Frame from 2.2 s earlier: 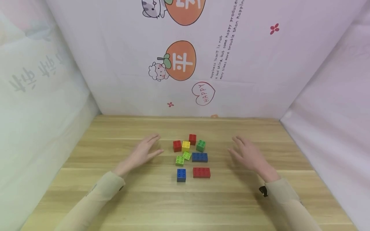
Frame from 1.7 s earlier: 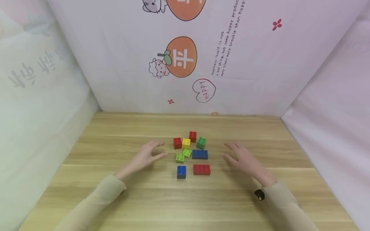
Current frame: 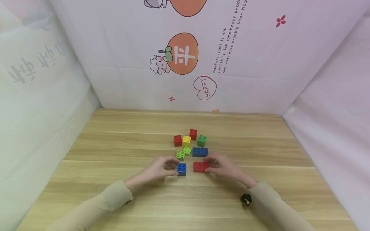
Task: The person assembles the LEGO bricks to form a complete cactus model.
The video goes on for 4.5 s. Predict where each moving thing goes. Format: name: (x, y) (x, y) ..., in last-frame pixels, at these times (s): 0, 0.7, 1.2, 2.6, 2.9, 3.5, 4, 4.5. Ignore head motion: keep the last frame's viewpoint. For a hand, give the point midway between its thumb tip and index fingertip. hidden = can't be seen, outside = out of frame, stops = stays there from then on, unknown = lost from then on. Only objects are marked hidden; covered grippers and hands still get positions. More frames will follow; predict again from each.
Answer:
long red brick: (202, 167) (202, 167) (202, 167) (195, 161) (193, 164) (189, 165) stops
right hand: (208, 166) (207, 168) (207, 167) (200, 162) (198, 164) (194, 165) (192, 166) (191, 166)

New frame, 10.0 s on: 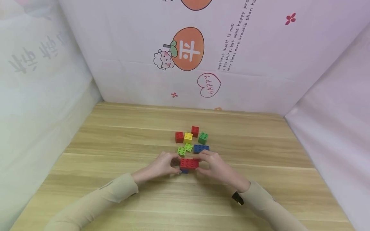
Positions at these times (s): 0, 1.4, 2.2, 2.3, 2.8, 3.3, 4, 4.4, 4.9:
lime green square brick: (182, 151) (182, 151) (181, 152) (181, 152) (181, 151) (184, 155) (185, 160) stops
left hand: (186, 168) (184, 152) (185, 153) (185, 153) (184, 152) (186, 156) (189, 160) stops

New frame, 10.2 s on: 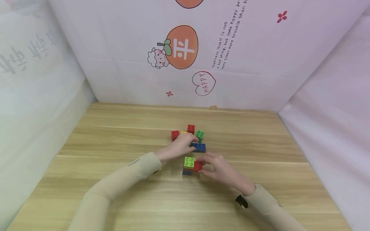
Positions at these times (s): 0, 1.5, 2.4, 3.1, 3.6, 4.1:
long blue brick: (198, 148) (196, 146) (188, 146) (185, 151) (184, 155) (183, 158)
left hand: (201, 145) (199, 146) (191, 145) (188, 151) (187, 156) (187, 159)

